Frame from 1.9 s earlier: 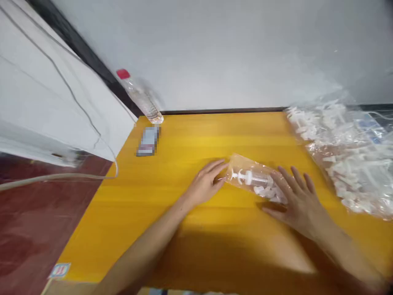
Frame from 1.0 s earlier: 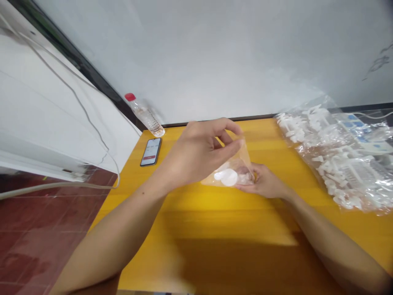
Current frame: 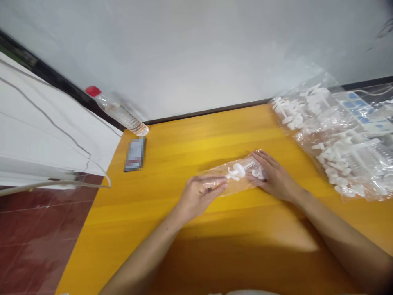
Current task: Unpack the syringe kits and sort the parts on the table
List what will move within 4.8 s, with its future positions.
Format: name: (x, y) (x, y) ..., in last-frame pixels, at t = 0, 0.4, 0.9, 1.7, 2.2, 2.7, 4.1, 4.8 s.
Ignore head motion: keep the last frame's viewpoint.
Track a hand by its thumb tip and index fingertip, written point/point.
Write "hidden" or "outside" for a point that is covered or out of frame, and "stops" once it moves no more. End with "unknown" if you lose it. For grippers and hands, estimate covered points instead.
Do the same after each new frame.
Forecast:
clear plastic kit bag: (233, 175) (239, 180) (243, 175) (262, 159) stops
white syringe plunger with cap: (236, 172) (236, 175) (219, 178) (211, 196) (206, 190) (202, 188) (168, 139) (161, 134)
clear syringe barrel: (247, 168) (247, 169) (233, 173) (228, 193) (222, 186) (219, 183) (173, 128) (171, 132)
white screw-on syringe tip: hidden hidden (250, 166) hidden hidden (237, 176) (188, 136) (191, 136)
left hand: (225, 186)/(229, 185) (235, 188)/(238, 173) (210, 185)/(212, 180) (200, 200)/(205, 194) (212, 185)/(214, 191) (210, 195)/(207, 180) (175, 139)/(166, 135) (167, 143)/(160, 127)
right hand: (251, 177)/(251, 154) (252, 177)/(255, 152) (263, 173)/(258, 157) (238, 176)/(255, 198) (236, 177)/(246, 188) (236, 172)/(238, 188) (174, 126)/(186, 135) (162, 129)/(176, 128)

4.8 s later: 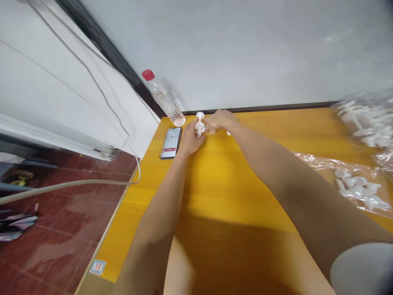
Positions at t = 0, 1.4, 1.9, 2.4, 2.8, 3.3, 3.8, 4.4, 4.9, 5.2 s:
clear plastic kit bag: (347, 182) (329, 179) (315, 174) (311, 173) (318, 174) (346, 177) (353, 180) (343, 182) stops
white screw-on syringe tip: (228, 133) (217, 118) stops
white plastic nozzle: hidden hidden hidden hidden hidden hidden (254, 137) (264, 135) (222, 118) (221, 121)
long white plastic nozzle: hidden hidden hidden hidden hidden hidden (256, 163) (218, 132) (218, 120) (218, 124)
left hand: (204, 137)/(200, 119) (290, 178)/(282, 172) (265, 158)/(263, 156) (260, 167)/(254, 165) (263, 163)/(259, 164) (259, 167)/(254, 160) (246, 169)/(252, 156) (222, 133)/(222, 134) (219, 123)/(218, 119) (244, 155)/(238, 146)
right hand: (202, 122)/(214, 123) (369, 200)/(369, 206) unknown

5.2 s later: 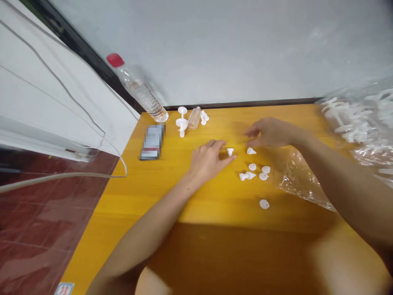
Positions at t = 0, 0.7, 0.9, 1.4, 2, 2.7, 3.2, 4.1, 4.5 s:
clear plastic kit bag: (310, 182) (310, 182) (310, 182) (310, 182) (310, 182) (310, 182) (310, 182) (310, 182) (328, 184)
white plastic nozzle: (230, 152) (204, 121) (204, 127) (205, 128) hidden hidden hidden hidden hidden
white plastic nozzle: (251, 152) (219, 130) (209, 124) (209, 124) hidden hidden hidden hidden hidden
white plastic nozzle: (252, 167) (252, 167) (252, 167) (242, 155) (208, 129) (208, 129) (208, 129) hidden hidden
white plastic nozzle: (243, 176) (243, 176) (243, 176) (221, 158) (199, 131) (199, 131) (199, 131) hidden hidden
white plastic nozzle: (251, 175) (251, 175) (251, 175) (251, 175) (251, 175) (202, 135) (199, 137) hidden hidden
white plastic nozzle: (266, 170) (266, 170) (266, 170) (266, 170) (266, 170) (214, 136) (206, 135) hidden hidden
white plastic nozzle: (263, 176) (263, 176) (263, 176) (263, 176) (263, 176) (263, 176) (263, 176) (195, 138) (196, 139)
white plastic nozzle: (264, 204) (264, 204) (264, 204) (264, 204) (264, 204) (264, 204) (264, 204) (204, 139) (205, 140)
left hand: (231, 153)/(225, 145) (202, 127)/(203, 121) (209, 134)/(209, 125) (223, 161)/(226, 161) (225, 156)/(223, 147) (204, 136)/(205, 133) (231, 163)/(228, 155) (193, 141)/(191, 130) (247, 193)/(245, 178)

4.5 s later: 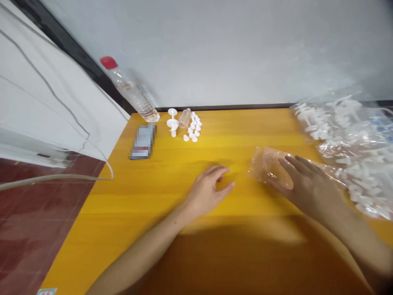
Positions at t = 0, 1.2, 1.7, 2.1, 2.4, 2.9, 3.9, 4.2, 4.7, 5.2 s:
clear plastic kit bag: (292, 168) (354, 226) stops
clear plastic kit bag: hidden (355, 151) (306, 176) (262, 197) (264, 193) (251, 190) (258, 186) (250, 172) (273, 165) (287, 164)
white syringe plunger with cap: hidden hidden hidden (253, 200) (256, 195) (254, 196) (255, 183) (265, 172) (181, 145) (227, 177)
clear syringe barrel: hidden hidden hidden (279, 221) (280, 206) (273, 203) (275, 189) (301, 189) (215, 151) (252, 178)
white screw-on syringe tip: hidden hidden hidden (307, 242) (309, 215) hidden hidden (337, 205) (246, 157) hidden
left hand: (233, 183)/(231, 171) (340, 149)/(334, 154) outside/(370, 156) (224, 172)/(221, 159) (223, 174)/(223, 173) (228, 190)/(229, 187) (238, 184)/(242, 177) (223, 151)/(224, 139) (119, 133)/(129, 131) (210, 171)/(209, 173)

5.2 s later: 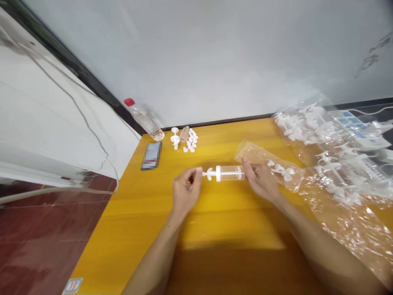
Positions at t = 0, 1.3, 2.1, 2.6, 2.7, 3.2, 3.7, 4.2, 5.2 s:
white syringe plunger with cap: (212, 174) (199, 175) (200, 176) (196, 176) (194, 181) (187, 170) (188, 163) (189, 141) (197, 135)
clear syringe barrel: (232, 173) (221, 172) (215, 175) (212, 175) (211, 176) (204, 164) (204, 150) (216, 136) (207, 132)
white screw-on syringe tip: hidden (239, 164) (232, 168) (228, 169) (223, 166) (213, 127) stops
left hand: (199, 170)/(200, 173) (202, 172)/(202, 174) (207, 173)/(205, 175) (203, 173)/(201, 174) (198, 170)/(198, 175) (195, 168)/(192, 165) (197, 159)/(191, 155) (195, 144)/(190, 134) (204, 144)/(201, 130)
right hand: (241, 160)/(253, 181) (234, 163)/(236, 172) (229, 172)/(228, 171) (226, 174)/(225, 174) (226, 176)/(221, 171) (210, 129)/(212, 129) (200, 146)/(204, 157) (211, 132)/(218, 141) (208, 128)/(214, 132)

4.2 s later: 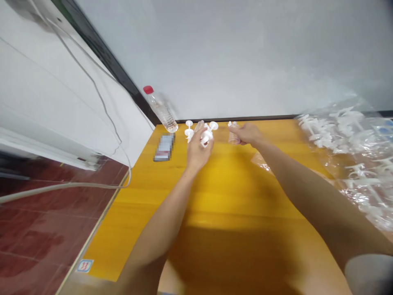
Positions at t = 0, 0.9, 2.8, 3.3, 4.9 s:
clear plastic kit bag: (264, 162) (264, 162) (264, 162) (284, 172) hidden
white syringe plunger with cap: (207, 136) (213, 130) (214, 128) (219, 129) (219, 129)
clear syringe barrel: (233, 134) (223, 128) stops
left hand: (213, 139)/(209, 128) (219, 140)/(218, 126) (214, 140)/(215, 124) (254, 161)/(253, 156) (226, 155)/(226, 151)
right hand: (230, 128)/(237, 139) (226, 124)/(231, 129) (226, 128)/(228, 118) (298, 192)/(297, 169) unknown

